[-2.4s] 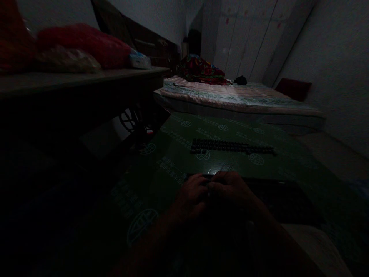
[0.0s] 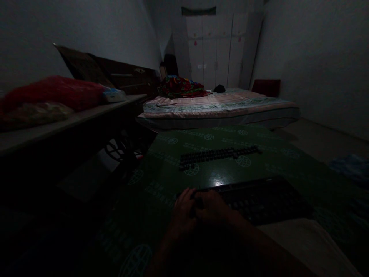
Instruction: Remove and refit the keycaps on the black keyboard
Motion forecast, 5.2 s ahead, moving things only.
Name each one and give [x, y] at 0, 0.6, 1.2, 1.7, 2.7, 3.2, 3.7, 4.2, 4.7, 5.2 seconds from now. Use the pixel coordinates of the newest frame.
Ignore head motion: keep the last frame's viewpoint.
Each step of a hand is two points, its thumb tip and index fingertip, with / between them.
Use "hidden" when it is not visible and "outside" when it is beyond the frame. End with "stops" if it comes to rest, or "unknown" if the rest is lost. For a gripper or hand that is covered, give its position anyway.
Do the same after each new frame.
wire keycap puller: [199, 197] [199, 195] [202, 192] hidden hidden hidden hidden hidden hidden [224, 178]
left hand: [195, 214]/[201, 201] [194, 213]/[200, 202] [198, 211]/[201, 204] [193, 206]/[197, 202] [185, 208]/[183, 207] [168, 197]/[167, 197] [169, 198]/[169, 199] [170, 198]/[170, 199] [171, 198]/[171, 199] [173, 197]/[172, 197]
right hand: [196, 209]/[193, 206] [194, 206]/[193, 198] [197, 201]/[200, 200] [193, 207]/[192, 209] [189, 210]/[183, 210] [198, 175]/[195, 175] [200, 168]/[198, 168] [200, 168]/[197, 167] [200, 168]/[197, 166] [219, 159]/[218, 169]

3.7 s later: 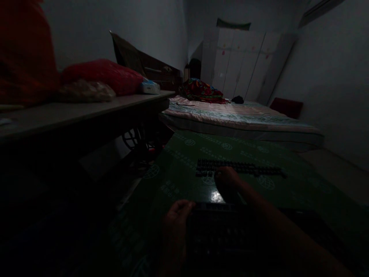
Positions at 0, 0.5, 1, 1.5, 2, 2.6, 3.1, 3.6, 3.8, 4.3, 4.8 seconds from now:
wire keycap puller: hidden hidden hidden [253, 195] [252, 201] [238, 208] [235, 204] [230, 205] [230, 205] [232, 204] [237, 202]
left hand: [191, 203]/[189, 203] [193, 203]/[190, 204] [193, 203]/[190, 203] [197, 202]/[193, 202] [220, 221]/[220, 214] [229, 237]/[236, 225] [228, 234]/[236, 217] [224, 230]/[228, 208] [225, 229]/[232, 212] [225, 224]/[232, 210] [219, 227]/[228, 211]
right hand: [218, 176]/[215, 175] [217, 176]/[215, 174] [218, 176]/[214, 172] [252, 173]/[244, 182] [243, 219]/[239, 217] [232, 224]/[227, 225] [228, 222]/[224, 225] [226, 218]/[220, 217] [226, 218]/[221, 215] [227, 218]/[223, 215] [230, 214]/[230, 217]

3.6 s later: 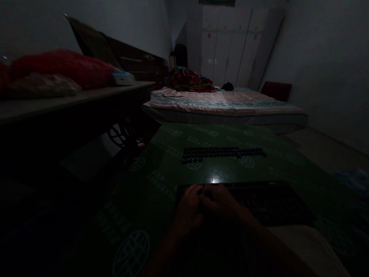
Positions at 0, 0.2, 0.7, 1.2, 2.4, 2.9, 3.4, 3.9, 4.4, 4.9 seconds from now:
wire keycap puller: [207, 186] [207, 186] [209, 185] [213, 183] [204, 198] hidden hidden hidden hidden hidden
left hand: [202, 208]/[207, 189] [203, 207]/[209, 192] [203, 203]/[210, 190] [200, 207]/[208, 192] [197, 197]/[194, 196] [195, 203]/[189, 198] [182, 188]/[181, 186] stops
right hand: [202, 197]/[198, 198] [203, 198]/[200, 196] [204, 197]/[201, 195] [207, 193]/[206, 197] [204, 194]/[198, 195] [194, 207]/[189, 203] [209, 165]/[207, 165] [208, 163]/[206, 162] [207, 163]/[205, 162] [208, 157]/[208, 159]

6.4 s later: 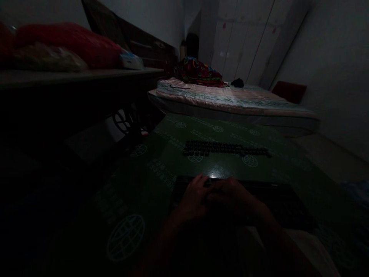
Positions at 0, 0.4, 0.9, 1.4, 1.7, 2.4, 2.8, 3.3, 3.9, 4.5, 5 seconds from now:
wire keycap puller: [212, 182] [210, 183] [207, 182] [204, 182] [204, 182] [217, 177] [220, 174] [225, 174] hidden hidden hidden
left hand: [211, 204]/[216, 191] [209, 204]/[214, 186] [210, 202]/[214, 187] [210, 207]/[217, 191] [205, 204]/[212, 195] [208, 203]/[214, 193] [209, 202]/[214, 193] [204, 185]/[204, 183] [203, 185]/[200, 186] [186, 175]/[186, 177] [188, 177]/[188, 179]
right hand: [209, 197]/[204, 196] [206, 194]/[203, 195] [204, 192]/[202, 195] [203, 192]/[202, 193] [202, 192]/[202, 193] [206, 190]/[202, 193] [209, 185]/[209, 190] [225, 170]/[220, 181] [205, 189]/[200, 189] [213, 157]/[210, 157] [212, 157]/[209, 155]

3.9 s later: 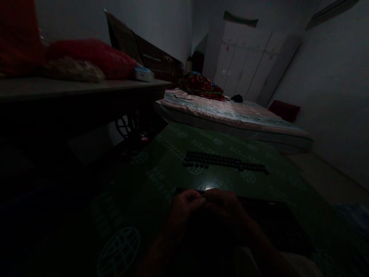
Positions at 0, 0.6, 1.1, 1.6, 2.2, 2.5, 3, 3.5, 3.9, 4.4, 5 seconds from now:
wire keycap puller: hidden hidden hidden hidden [241, 185] [231, 193] [227, 198] [220, 201] [218, 201] [220, 195] [219, 196]
left hand: [205, 199]/[202, 200] [189, 188]/[188, 189] [190, 190]/[190, 192] [192, 190]/[191, 193] [200, 195]/[200, 196] [212, 213]/[215, 207] [219, 221]/[221, 217] [218, 221]/[222, 213] [213, 220]/[221, 207] [212, 216]/[220, 210] [209, 212]/[216, 203]
right hand: [207, 203]/[202, 203] [214, 170]/[210, 169] [212, 169]/[209, 167] unknown

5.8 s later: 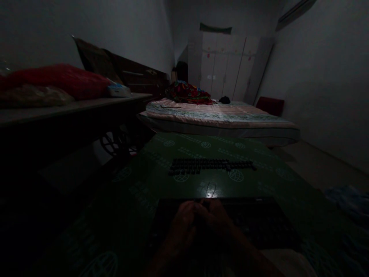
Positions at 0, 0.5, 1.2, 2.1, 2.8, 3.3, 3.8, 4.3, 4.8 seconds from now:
wire keycap puller: [208, 197] [201, 205] [199, 201] hidden hidden hidden hidden hidden hidden
left hand: [194, 226]/[205, 211] [192, 220]/[198, 211] [185, 215]/[185, 211] [184, 223]/[180, 217] [179, 209]/[180, 210] [182, 211]/[183, 215] stops
right hand: [196, 205]/[198, 214] [195, 212]/[192, 218] [194, 214]/[195, 215] [183, 225]/[181, 221] [204, 176]/[202, 175] [204, 175]/[202, 174] [204, 175]/[202, 173] stops

